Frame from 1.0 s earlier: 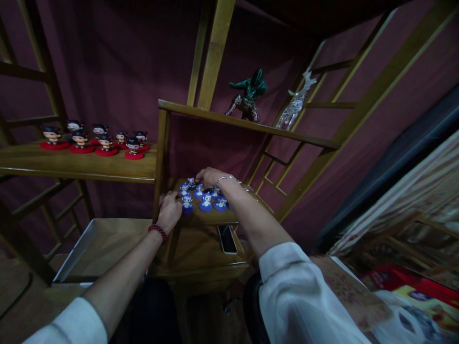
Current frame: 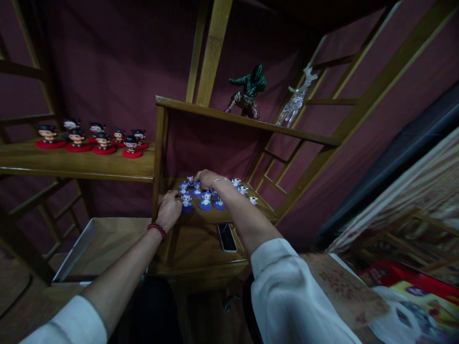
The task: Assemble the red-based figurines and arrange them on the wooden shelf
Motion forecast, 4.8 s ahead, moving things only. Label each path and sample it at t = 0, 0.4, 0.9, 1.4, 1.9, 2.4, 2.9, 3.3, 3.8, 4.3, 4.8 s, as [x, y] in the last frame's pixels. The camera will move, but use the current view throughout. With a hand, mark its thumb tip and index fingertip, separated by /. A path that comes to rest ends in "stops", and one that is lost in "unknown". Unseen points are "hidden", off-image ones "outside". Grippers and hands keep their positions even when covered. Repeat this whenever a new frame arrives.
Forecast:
right hand: [202, 191]/[194, 186] [202, 193]/[194, 187] [218, 185]/[211, 178] [217, 192]/[211, 185] [217, 191]/[210, 184] [233, 192]/[225, 186] [229, 194]/[223, 189] [223, 182]/[225, 180] [223, 185]/[218, 183] [222, 186]/[217, 181] [244, 186]/[239, 181]

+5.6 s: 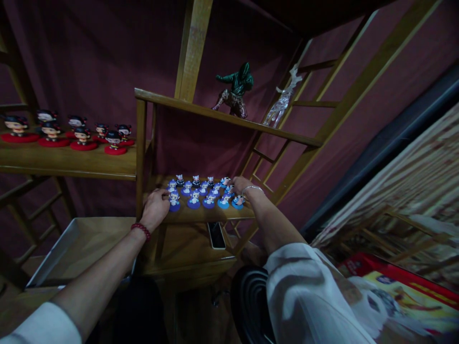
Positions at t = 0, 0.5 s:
right hand: [231, 194]/[227, 186] [244, 193]/[242, 190]

